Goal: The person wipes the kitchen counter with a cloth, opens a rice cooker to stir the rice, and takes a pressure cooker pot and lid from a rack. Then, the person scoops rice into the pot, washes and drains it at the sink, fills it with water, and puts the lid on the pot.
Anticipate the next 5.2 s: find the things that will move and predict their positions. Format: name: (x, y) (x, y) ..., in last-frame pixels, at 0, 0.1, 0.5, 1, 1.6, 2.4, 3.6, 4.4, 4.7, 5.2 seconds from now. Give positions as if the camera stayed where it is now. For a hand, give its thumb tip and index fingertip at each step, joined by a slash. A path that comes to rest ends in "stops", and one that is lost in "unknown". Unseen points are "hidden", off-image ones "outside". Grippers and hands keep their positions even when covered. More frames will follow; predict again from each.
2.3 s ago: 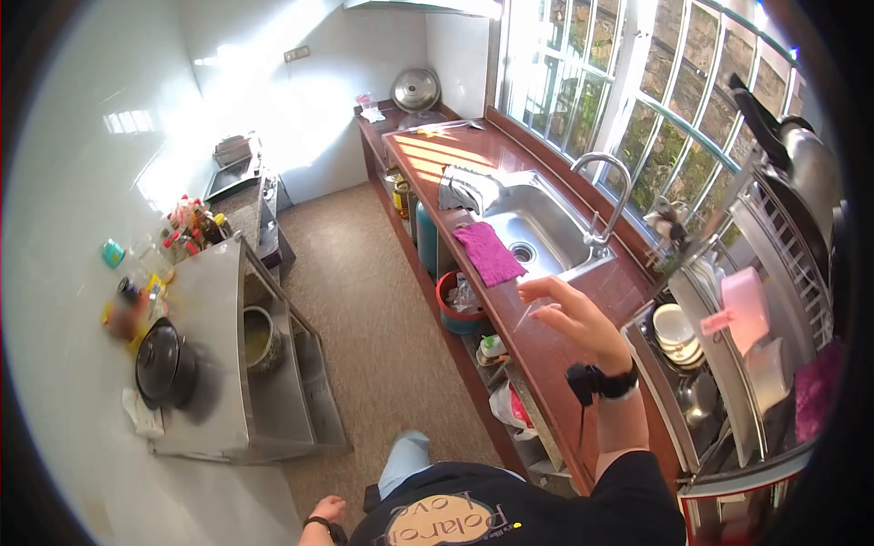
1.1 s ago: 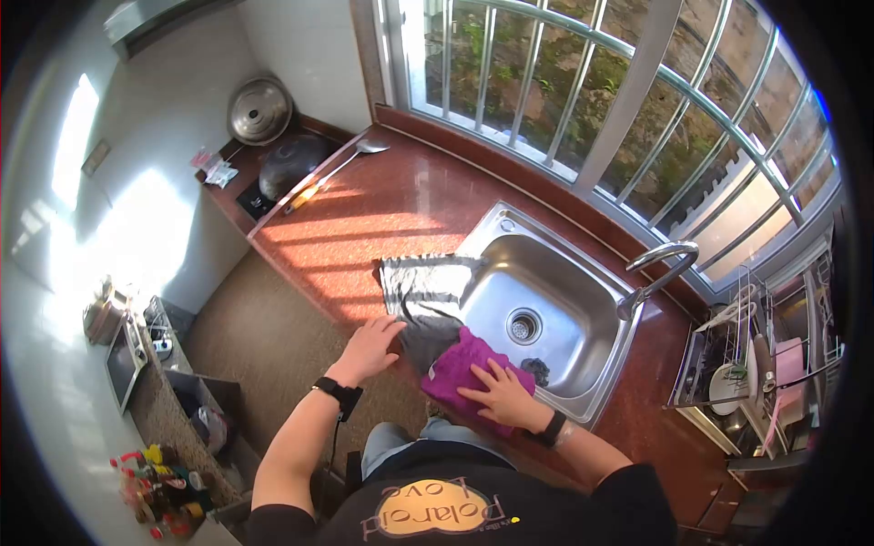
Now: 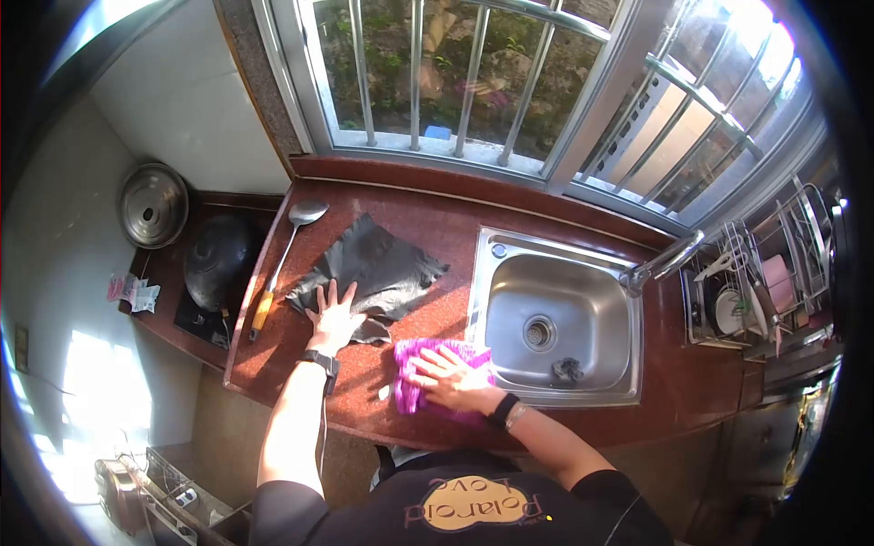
purple cloth: (440, 374) (438, 346) (439, 294) (476, 237) (460, 237) (608, 260) (517, 390) (654, 364) (659, 351) (638, 325)
dark grey cloth: (369, 273) (361, 276) (342, 296) (361, 312) (386, 297) (441, 305) (395, 360) (408, 368) (424, 371) (409, 362)
left hand: (363, 319)/(353, 284) (349, 317)/(348, 294) (330, 341)/(322, 330) (315, 348)/(313, 340) (327, 354)/(321, 337) (336, 360)/(325, 338) (337, 359)/(326, 335) (336, 366)/(317, 344) (340, 377)/(322, 357) (340, 378)/(318, 358)
right hand: (428, 397)/(408, 375) (429, 357)/(414, 332) (416, 316)/(414, 288) (452, 231)/(471, 209) (440, 246)/(443, 212) (604, 246)/(619, 245) (514, 412)/(512, 391) (651, 364)/(659, 348) (676, 341)/(680, 335) (664, 315)/(657, 306)

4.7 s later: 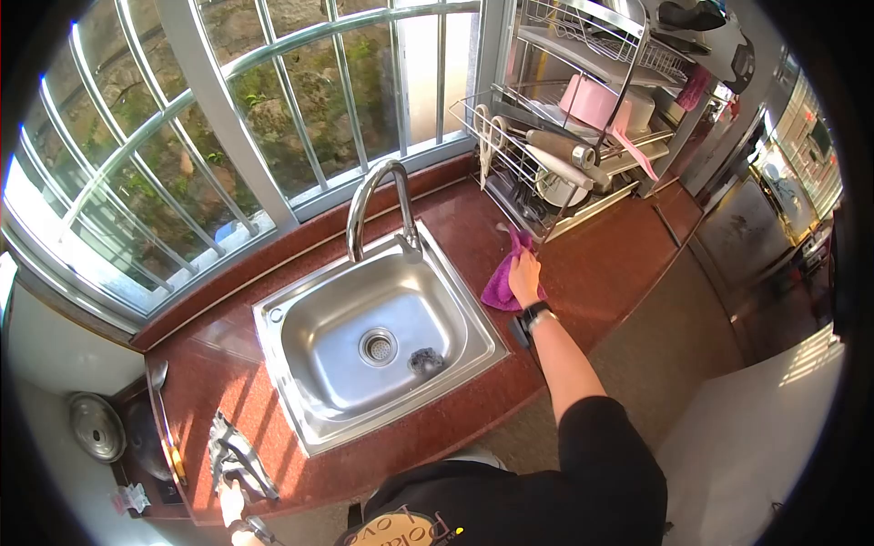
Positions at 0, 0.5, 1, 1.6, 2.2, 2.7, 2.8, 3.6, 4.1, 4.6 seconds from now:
purple cloth: (512, 277) (449, 281) (451, 314) (470, 246) (450, 322) (476, 333) (481, 335) (525, 353) stops
right hand: (516, 258)/(518, 248) (457, 255)/(445, 252) (448, 296)/(434, 292) (456, 228)/(456, 212) (440, 297)/(429, 292) unknown

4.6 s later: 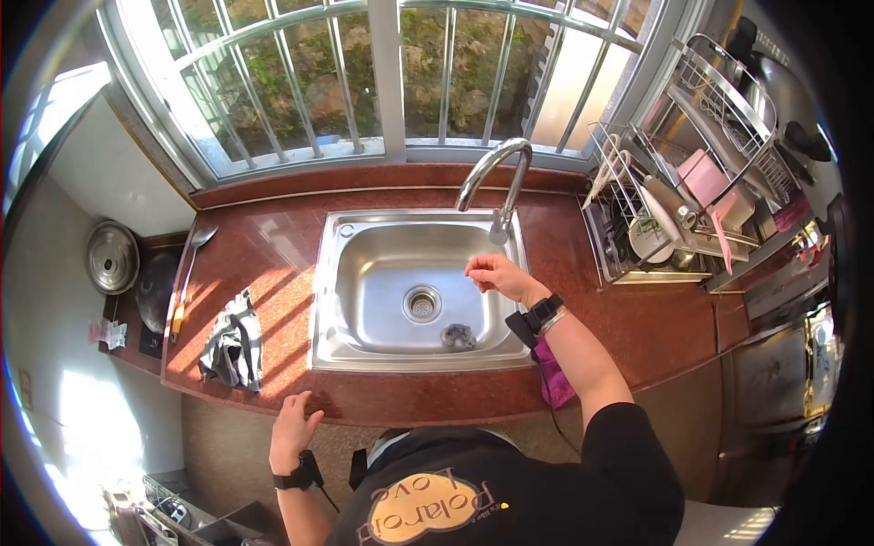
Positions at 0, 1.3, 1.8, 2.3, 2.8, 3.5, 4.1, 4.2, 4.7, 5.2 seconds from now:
left hand: (319, 415)/(308, 393) (304, 428)/(290, 408) (304, 428)/(290, 408) (307, 425)/(295, 407) (310, 444)/(295, 438) (335, 483)/(319, 478) (273, 515)/(265, 509) (262, 524)/(256, 519) (250, 530)/(254, 531) (241, 536)/(250, 538)
right hand: (471, 274)/(469, 275) (453, 261)/(445, 257) (454, 259)/(449, 258) (487, 239)/(490, 238) (491, 235)/(485, 226) (459, 283)/(451, 269) (240, 458)/(218, 439) (190, 483)/(172, 470) (113, 467)/(110, 469) (94, 479)/(92, 479)

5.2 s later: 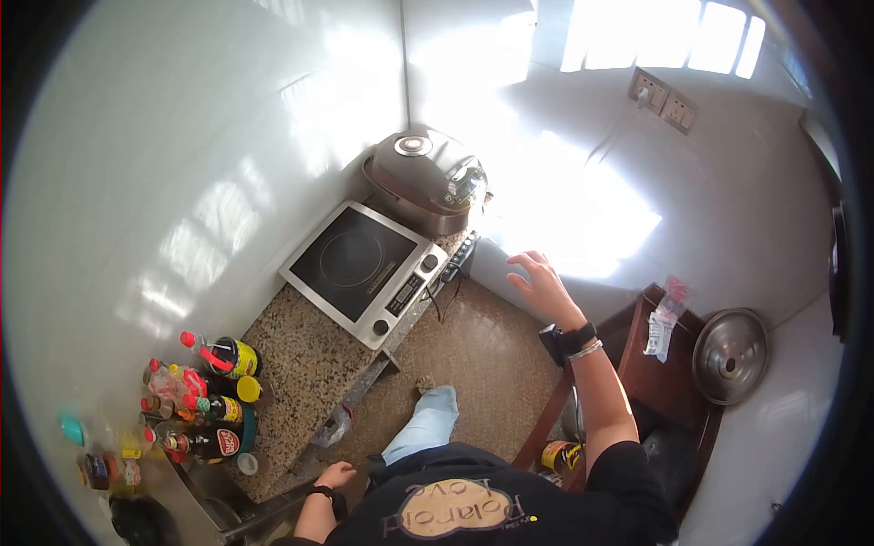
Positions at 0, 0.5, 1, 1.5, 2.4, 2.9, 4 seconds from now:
brown rice cooker lid: (432, 168) (432, 168) (422, 152) (410, 134) (408, 120) (408, 133) (408, 133)
white rice paddle: hidden hidden hidden hidden (427, 116) (427, 159) (421, 158)
left hand: (354, 471)/(349, 465) (359, 395)/(353, 395) (435, 413)/(433, 416) (437, 384)/(431, 390) (434, 384)/(431, 392) (430, 376)/(426, 384) (433, 396)/(431, 400)
right hand: (513, 278)/(512, 263) (459, 175)/(457, 156) unknown

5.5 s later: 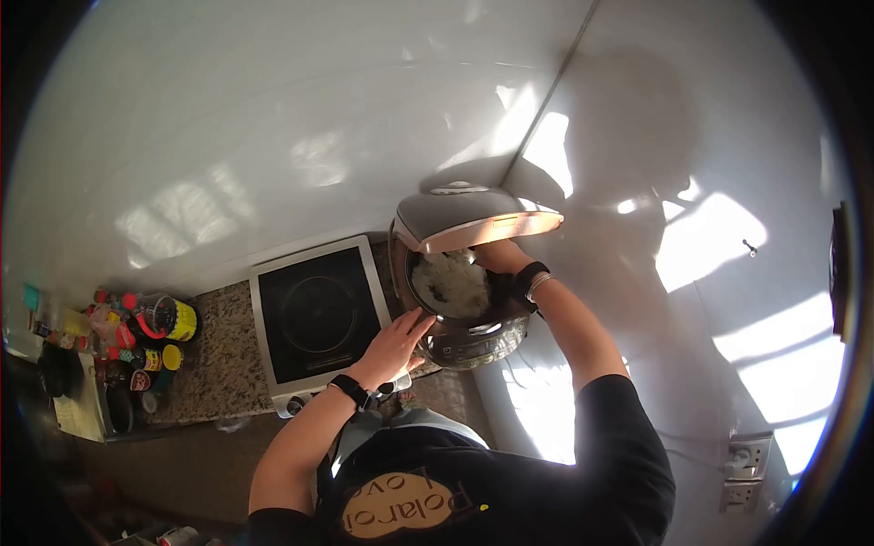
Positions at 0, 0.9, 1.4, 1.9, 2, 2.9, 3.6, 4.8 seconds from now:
white rice paddle: (468, 257) (484, 267) (470, 283) (480, 294) (474, 296) (470, 261) (476, 300) hidden
left hand: (419, 358)/(429, 318) (415, 361)/(426, 323) (416, 364)/(428, 324) (415, 365)/(427, 328) (415, 365)/(427, 328) (415, 370)/(430, 330) (372, 388)/(372, 352) (258, 528)/(255, 525)
right hand: (480, 258)/(477, 249) (492, 268)/(493, 264) (477, 280)/(482, 278) (498, 290)/(501, 292) (489, 298)/(492, 299) (472, 276)/(477, 276) (505, 269)/(509, 229) (315, 375)/(322, 353)

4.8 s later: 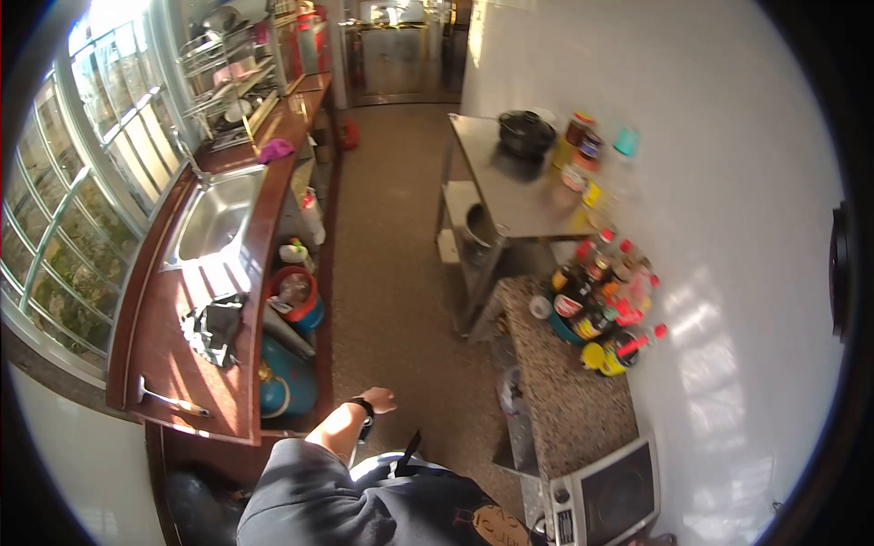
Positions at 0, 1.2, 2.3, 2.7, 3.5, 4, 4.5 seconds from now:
steel pressure cooker lid with black handle: hidden (238, 7) (220, 13) (217, 14) (216, 8) (210, 0) (237, 99)
left hand: (395, 408)/(391, 398) (270, 91)/(270, 80) (196, 31)/(186, 32) (194, 37)/(189, 37) (189, 36)/(185, 32) (192, 30)/(186, 34) (279, 97)/(274, 99)
right hand: (629, 544)/(637, 542) (330, 71)/(324, 66) (262, 23)/(257, 22) (260, 21)/(254, 21) (241, 25)/(236, 22) (246, 23)/(241, 20) (275, 55)/(264, 51)

